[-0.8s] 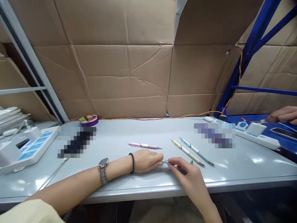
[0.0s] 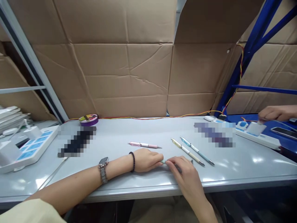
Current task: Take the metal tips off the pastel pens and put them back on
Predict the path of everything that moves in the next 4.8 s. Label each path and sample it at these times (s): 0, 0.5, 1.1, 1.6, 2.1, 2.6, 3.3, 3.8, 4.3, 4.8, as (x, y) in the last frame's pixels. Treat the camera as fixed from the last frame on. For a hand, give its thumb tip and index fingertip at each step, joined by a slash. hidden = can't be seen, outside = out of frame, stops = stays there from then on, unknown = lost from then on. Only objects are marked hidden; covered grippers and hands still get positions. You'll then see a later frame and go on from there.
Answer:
pastel green pen: (163, 162) (163, 161) (166, 165) (172, 168) (167, 173) (166, 169) (202, 146) (190, 148) stops
pastel pink pen: (145, 145) (145, 145) (145, 145) (145, 145) (145, 145) (145, 145) (145, 145) (150, 146) (163, 160) (165, 160)
metal pen tip: (166, 162) (167, 162) (171, 167) (177, 170) (181, 168) (186, 165) (228, 164) (220, 164) (213, 163) (207, 163)
metal pen tip: (192, 161) (192, 161) (192, 161) (192, 161) (192, 161) (192, 161) (192, 161) (192, 161) (191, 165) (174, 163)
left hand: (161, 165)/(158, 164) (162, 166)/(158, 164) (164, 168)/(163, 164) (166, 179)/(171, 169) (167, 197)/(174, 183) (155, 198)/(149, 181) (157, 149)/(161, 139) (154, 146)/(151, 147) (163, 160)/(158, 161) (162, 160)/(162, 161)
right hand: (169, 162)/(167, 165) (167, 163)/(166, 163) (166, 167)/(167, 169) (169, 169)/(170, 177) (179, 167)/(170, 170) (177, 163)/(174, 168) (216, 157)/(212, 153) (199, 155)/(196, 149) (186, 164)/(184, 166) (175, 165)/(171, 164)

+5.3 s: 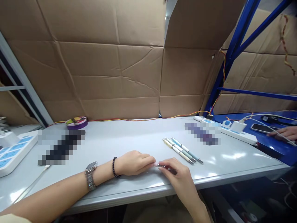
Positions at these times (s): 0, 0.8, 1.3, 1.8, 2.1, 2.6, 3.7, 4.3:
pastel pink pen: (155, 164) (156, 163) (156, 164) (156, 164) (156, 165) (156, 166) (161, 166) (157, 170)
metal pen tip: (161, 165) (161, 164) (160, 164) (160, 165) (161, 166) (160, 166) (169, 166) (173, 162)
left hand: (152, 166)/(152, 165) (153, 165)/(154, 164) (153, 166)/(154, 165) (153, 167)/(154, 165) (154, 168)/(154, 165) (154, 169)/(154, 166) (157, 184)/(165, 173) (144, 201)/(143, 186)
right hand: (161, 167)/(158, 167) (162, 167)/(160, 159) (165, 168)/(162, 168) (163, 164)/(162, 170) (160, 168)/(159, 164) (163, 165)/(163, 172) (163, 164)/(160, 168) (166, 163)/(163, 169)

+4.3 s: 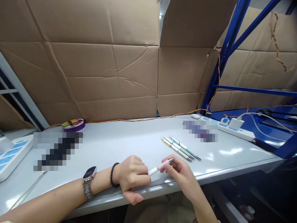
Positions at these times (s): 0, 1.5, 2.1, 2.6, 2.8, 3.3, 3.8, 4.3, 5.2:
pastel green pen: (178, 147) (178, 147) (174, 144) (159, 137) (145, 135) (144, 136) (148, 135) stops
pastel pink pen: (155, 169) (183, 140) (175, 150) (161, 139) (146, 137) (145, 140) (149, 139) (153, 158) (156, 163)
pastel yellow pen: (176, 149) (176, 149) (171, 147) (158, 139) (144, 137) (142, 139) (147, 138) stops
pastel blue pen: (185, 148) (185, 148) (178, 144) (160, 136) (146, 133) (145, 134) (151, 134) stops
metal pen tip: (171, 160) (200, 155) hidden hidden hidden hidden hidden hidden (160, 165)
left hand: (144, 201)/(142, 186) (152, 166)/(158, 161) (151, 166)/(158, 161) (152, 167)/(157, 161) (152, 166)/(157, 161) (151, 166)/(157, 161) (152, 166)/(157, 161) (151, 165)/(156, 157) (152, 163)/(151, 164)
right hand: (164, 162)/(162, 168) (190, 149)/(191, 148) (178, 153)/(181, 144) (170, 141)/(166, 141) (156, 137)/(152, 135) (151, 138)/(149, 128) (161, 138)/(161, 141) (160, 158)/(160, 163) (163, 158)/(159, 155)

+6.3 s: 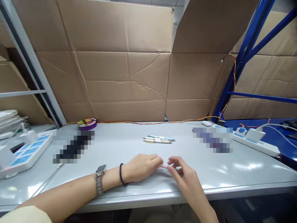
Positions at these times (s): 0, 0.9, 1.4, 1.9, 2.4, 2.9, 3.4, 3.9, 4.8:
pastel pink pen: (164, 166) (163, 165) (160, 155) (157, 156) (149, 153) stops
pastel yellow pen: (157, 141) (157, 141) (157, 141) (157, 141) (165, 139) (165, 162) (160, 165) (157, 163) (162, 173)
metal pen tip: (169, 167) (171, 165) (175, 162) (172, 165) (170, 167) stops
metal pen tip: (170, 143) (170, 143) (170, 143) (170, 143) (171, 140) (175, 164) (173, 169) (172, 168) (167, 173)
left hand: (160, 165)/(160, 166) (157, 165)/(169, 165) (156, 159)/(165, 156) (156, 152)/(158, 147) (161, 138)/(159, 139) (157, 162)/(156, 164) (158, 167)/(161, 163) (156, 166)/(156, 151) (160, 171)/(157, 174)
right hand: (169, 166)/(168, 164) (173, 166)/(171, 167) (177, 162)/(174, 164) (171, 165)/(169, 156) (181, 160)/(177, 155) (177, 163)/(170, 159) (174, 167)/(169, 162) (173, 166)/(168, 164) (170, 171)/(164, 167)

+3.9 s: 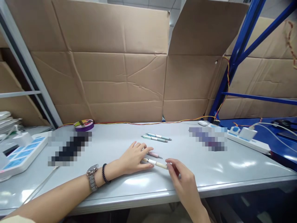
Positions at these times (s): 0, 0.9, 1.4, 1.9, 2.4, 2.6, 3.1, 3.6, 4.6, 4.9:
pastel yellow pen: (153, 162) (158, 171) (157, 171) (157, 171) (156, 170) (156, 170) (155, 169) (153, 170) (145, 159) (143, 153)
metal pen tip: (169, 167) (163, 172) (162, 172) (163, 172) (163, 171) (163, 171) (161, 171) (161, 173) (176, 163) (174, 165)
left hand: (153, 166)/(154, 151) (157, 170)/(154, 173) (156, 168)/(153, 171) (155, 169)/(153, 172) (155, 168)/(154, 171) (155, 167)/(155, 171) (158, 172)/(154, 173) (156, 174)/(149, 174) (154, 162)/(150, 164) (155, 158)/(155, 159)
right hand: (170, 165)/(165, 163) (166, 170)/(161, 166) (166, 172)/(158, 172) (164, 172)/(159, 167) (165, 171)/(160, 166) (165, 171)/(161, 168) (164, 173)/(159, 168) (165, 175)/(159, 175) (178, 166)/(176, 164) (176, 165)/(174, 166)

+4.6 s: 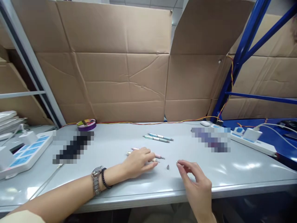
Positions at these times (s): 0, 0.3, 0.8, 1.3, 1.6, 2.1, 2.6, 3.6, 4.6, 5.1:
pastel green pen: (156, 139) (156, 139) (156, 139) (156, 139) (158, 137) (155, 169) (155, 168) (153, 169) stops
pastel pink pen: (148, 153) (148, 153) (151, 155) (142, 152) stops
pastel yellow pen: (148, 159) (145, 153) (150, 158) (146, 158) (140, 157) stops
metal pen tip: (168, 142) (168, 142) (168, 142) (168, 142) (166, 151) (163, 169) (162, 169) (161, 169) stops
left hand: (156, 162)/(151, 164) (156, 158)/(157, 159) (154, 156)/(150, 152) (154, 153)/(146, 151) (154, 156)/(151, 155) (160, 172)/(153, 172) (157, 171)/(152, 171) (156, 171)/(149, 173) (158, 172)/(146, 172) (158, 175)/(148, 173)
right hand: (180, 166)/(178, 164) (178, 166)/(176, 166) (181, 163)/(178, 158) (169, 139)/(168, 140) (169, 135)/(170, 140) (167, 170)/(160, 170) (165, 169)/(161, 163) (162, 170)/(159, 166) (165, 173)/(159, 174) (164, 172)/(160, 170)

